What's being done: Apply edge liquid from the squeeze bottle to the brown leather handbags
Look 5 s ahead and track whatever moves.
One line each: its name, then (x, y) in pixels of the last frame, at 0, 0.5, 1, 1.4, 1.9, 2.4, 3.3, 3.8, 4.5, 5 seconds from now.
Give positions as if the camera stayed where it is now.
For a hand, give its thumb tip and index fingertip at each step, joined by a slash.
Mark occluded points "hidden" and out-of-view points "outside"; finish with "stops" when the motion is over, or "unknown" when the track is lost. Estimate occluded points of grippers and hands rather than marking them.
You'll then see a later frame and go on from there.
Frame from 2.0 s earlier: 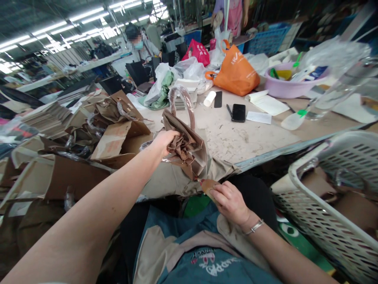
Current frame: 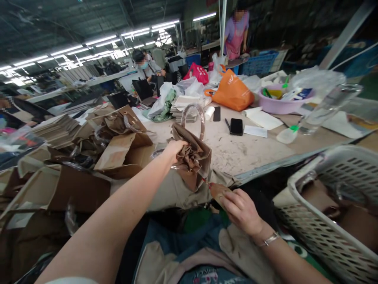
left hand: (189, 146)/(188, 145) (190, 145)/(189, 145) (191, 145)/(191, 144) stops
right hand: (228, 204)/(221, 202) (231, 202)/(223, 198) (238, 198)/(231, 196) (233, 200)/(224, 197) (237, 195)/(228, 192) (246, 189)/(240, 187) (250, 187)/(243, 184) (252, 175)/(258, 171) (249, 176)/(255, 172) (247, 178)/(251, 174)

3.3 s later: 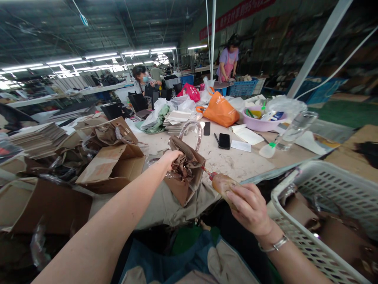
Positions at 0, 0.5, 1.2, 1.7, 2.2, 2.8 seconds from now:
right hand: (233, 200)/(227, 197) (235, 188)/(238, 184) (232, 189)/(237, 185) (231, 191)/(233, 187) (231, 194)/(233, 190) (225, 198)/(222, 193)

